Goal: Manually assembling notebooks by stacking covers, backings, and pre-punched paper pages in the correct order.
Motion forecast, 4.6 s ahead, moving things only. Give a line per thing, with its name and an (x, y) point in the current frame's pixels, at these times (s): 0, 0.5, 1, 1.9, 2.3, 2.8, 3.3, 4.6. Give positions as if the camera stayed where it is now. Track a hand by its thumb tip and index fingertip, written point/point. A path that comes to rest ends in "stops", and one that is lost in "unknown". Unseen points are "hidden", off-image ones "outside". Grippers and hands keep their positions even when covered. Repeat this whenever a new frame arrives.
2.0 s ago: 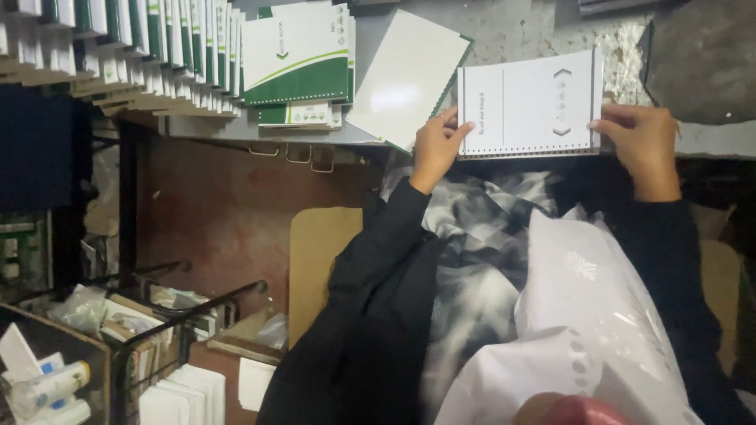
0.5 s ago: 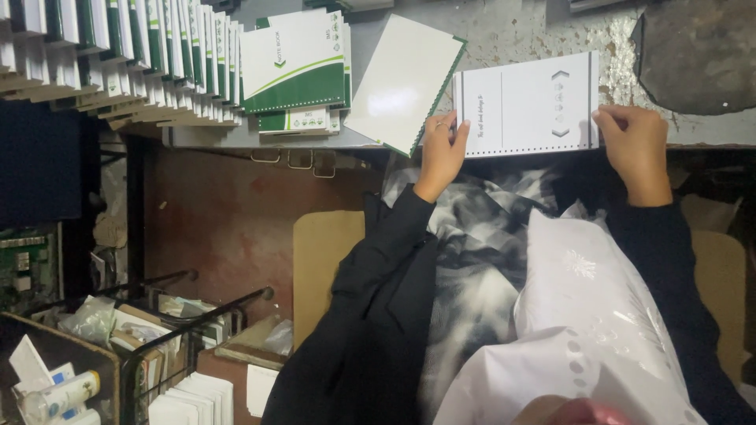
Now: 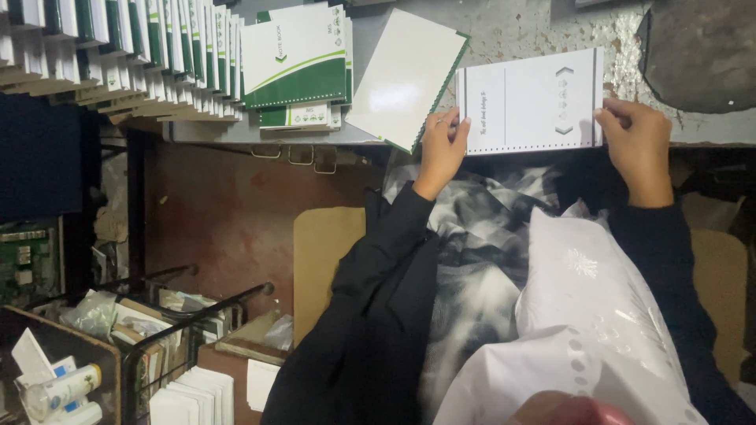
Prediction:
punched page stack with printed title page: (529, 102) (529, 97) (531, 99) (531, 99) (530, 98) (532, 99) (531, 100) (545, 100)
green and white notebook front cover: (408, 80) (408, 80) (408, 80) (408, 80) (408, 80) (408, 80) (408, 80) (457, 83)
left hand: (466, 121)/(458, 109) (470, 164)/(456, 130) (466, 158)/(458, 130) (460, 150)/(452, 157) (461, 149)/(453, 156) (462, 151)/(456, 127) (461, 150)/(455, 126) (420, 146)/(429, 140)
right hand: (599, 112)/(604, 101) (583, 155)/(600, 117) (587, 154)/(605, 118) (590, 148)/(613, 113) (590, 147)/(613, 111) (591, 148)/(608, 114) (589, 147)/(606, 116) (470, 188)/(478, 155)

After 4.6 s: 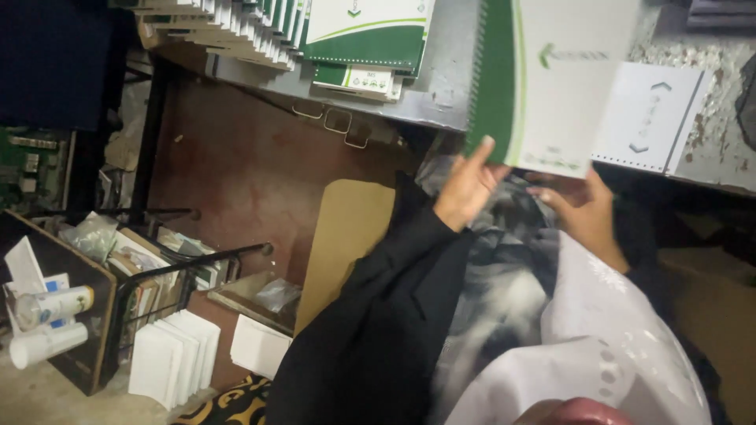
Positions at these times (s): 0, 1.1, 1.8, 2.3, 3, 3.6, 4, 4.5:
green and white notebook front cover: (547, 80) (636, 97) (625, 103) (625, 103) (616, 118) (616, 118) (607, 129) (598, 152)
left hand: (489, 139)/(497, 135) (543, 123)/(535, 94) (534, 130)/(535, 104) (533, 130)/(533, 105) (522, 137)/(499, 104) (492, 161)/(494, 155) (532, 149)/(536, 150) (523, 155)/(520, 154)
right hand: (536, 193)/(551, 160) (684, 112)/(737, 83) (674, 117)/(714, 83) (671, 114)/(717, 84) (741, 140)/outside (716, 180)/(695, 181) (659, 183)/(696, 178) (653, 192)/(691, 180)

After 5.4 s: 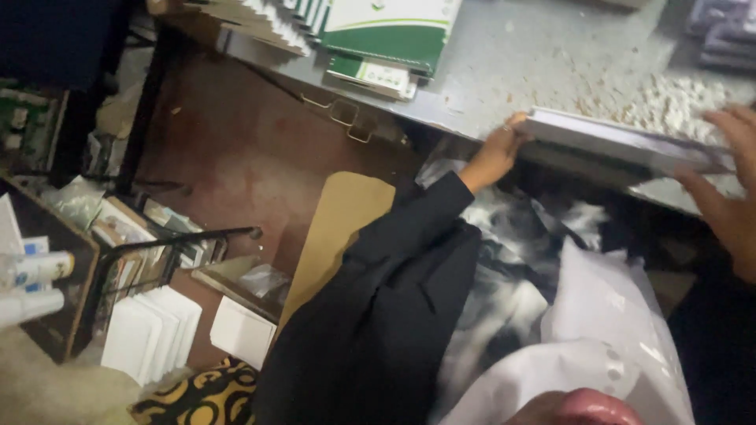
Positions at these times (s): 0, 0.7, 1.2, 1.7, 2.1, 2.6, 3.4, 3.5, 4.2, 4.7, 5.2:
green and white notebook front cover: (626, 144) (563, 103) (381, 14) (369, 17) (368, 17) (370, 14) (374, 16) (373, 14) (383, 3) stops
left hand: (530, 133)/(537, 119) (484, 91)/(492, 58) (318, 56)/(334, 44) (316, 50)/(321, 50) (313, 53)/(318, 51) (317, 57)/(320, 53) (319, 57)/(320, 56) (319, 57)/(321, 56) (391, 76)/(390, 59) outside outside
right hand: (682, 171)/(705, 120) (630, 112)/(615, 89) (403, 34)/(398, 30) (389, 22)/(400, 36) (396, 28)/(396, 26) (398, 58)/(399, 18) (400, 60)/(402, 20) (400, 60)/(403, 20) (673, 122)/(723, 109) (715, 133)/(727, 111) (722, 136)/(736, 111)

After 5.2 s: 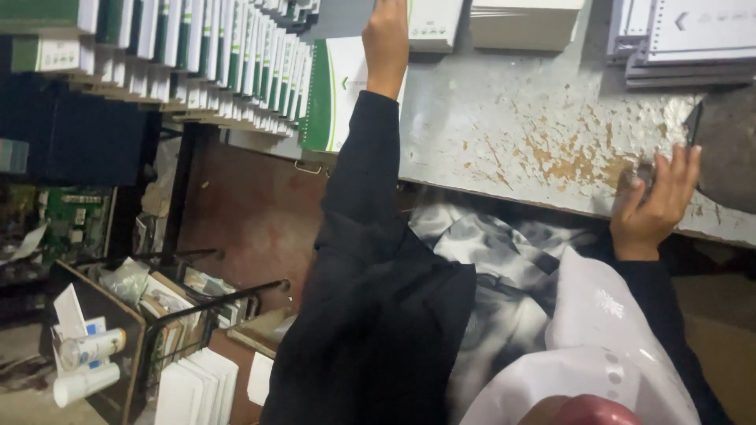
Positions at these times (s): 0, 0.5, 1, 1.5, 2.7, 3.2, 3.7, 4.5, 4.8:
green and white notebook front cover: (423, 18) (481, 114) (458, 121) (451, 122) stops
plain white punched back cover: (527, 5) (527, 5) (511, 9) (569, 137) (516, 186) (489, 195) stops
punched page stack with printed title page: hidden hidden hidden hidden (677, 11) (527, 208) (508, 190) (567, 191) (574, 160)
left hand: (392, 8)/(400, 5) (431, 158)/(438, 155) (431, 171)/(422, 153) (432, 172)/(438, 153) (488, 179)/(480, 164) (450, 161)/(488, 173) (440, 199)/(442, 174) (480, 172)/(501, 162) (491, 170)/(490, 153)
right hand: (642, 178)/(656, 151) (619, 75)/(634, 28) outside/(537, 14) (688, 146)/(656, 165) (722, 15)/(719, 26) (608, 248)/(578, 228) (589, 229)/(579, 207) (624, 192)/(613, 185) (632, 195)/(652, 182)

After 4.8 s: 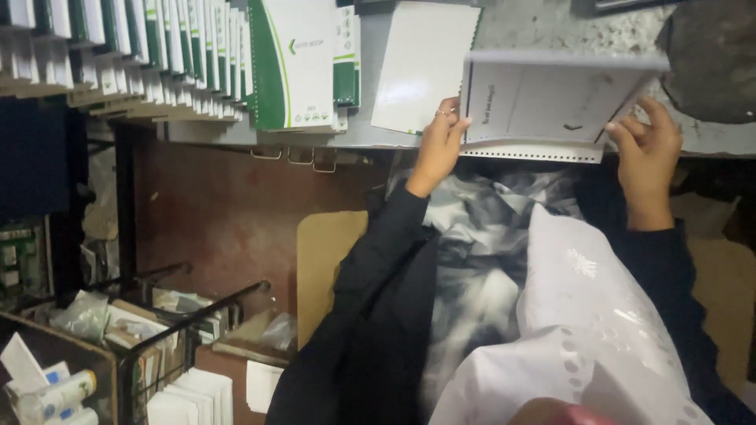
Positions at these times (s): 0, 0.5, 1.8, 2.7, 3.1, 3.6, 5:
green and white notebook front cover: (422, 66) (422, 66) (422, 66) (422, 66) (422, 66) (422, 77) (422, 97)
punched page stack with printed title page: (549, 97) (548, 109) (541, 106) (529, 108) (533, 104) (530, 116) (530, 116)
left hand: (466, 120)/(462, 103) (474, 127)/(466, 109) (461, 124)/(465, 112) (455, 129)/(460, 119) (457, 133)/(459, 119) (433, 151)/(429, 112) (391, 167)/(379, 150)
right hand: (611, 124)/(629, 106) (600, 134)/(614, 115) (621, 130)/(618, 118) (615, 132)/(614, 120) (613, 135)/(611, 121) (651, 132)/(649, 119) (481, 181)/(512, 130)

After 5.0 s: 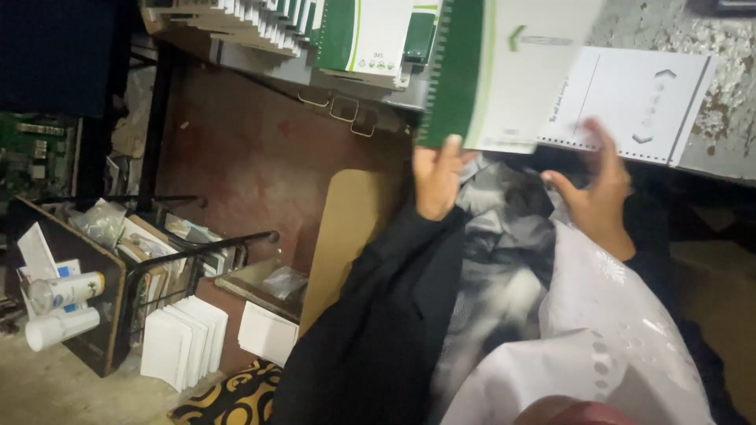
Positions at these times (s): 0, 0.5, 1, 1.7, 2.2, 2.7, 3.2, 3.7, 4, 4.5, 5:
green and white notebook front cover: (510, 68) (608, 110) (619, 112) (635, 98) (632, 99) (627, 98) (618, 103) (575, 141) (561, 141) (578, 117) (614, 82)
left hand: (454, 138)/(444, 118) (480, 134)/(492, 115) (526, 115)/(518, 98) (547, 111)/(537, 87) (547, 110)/(537, 89) (525, 114)/(516, 110) (542, 135)/(546, 147) (503, 159)/(494, 170) (485, 160)/(477, 157) (480, 138)/(478, 121) (506, 98)/(505, 75)
right hand: (546, 172)/(597, 124) (678, 152)/(678, 167) (679, 144)/(699, 129) (690, 124)/(722, 103) (688, 124)/(719, 100) (719, 136)/outside (741, 188)/(722, 173) (649, 178)/(629, 178) (612, 177)/(609, 162) (635, 148)/(638, 146) (669, 110)/(666, 111)

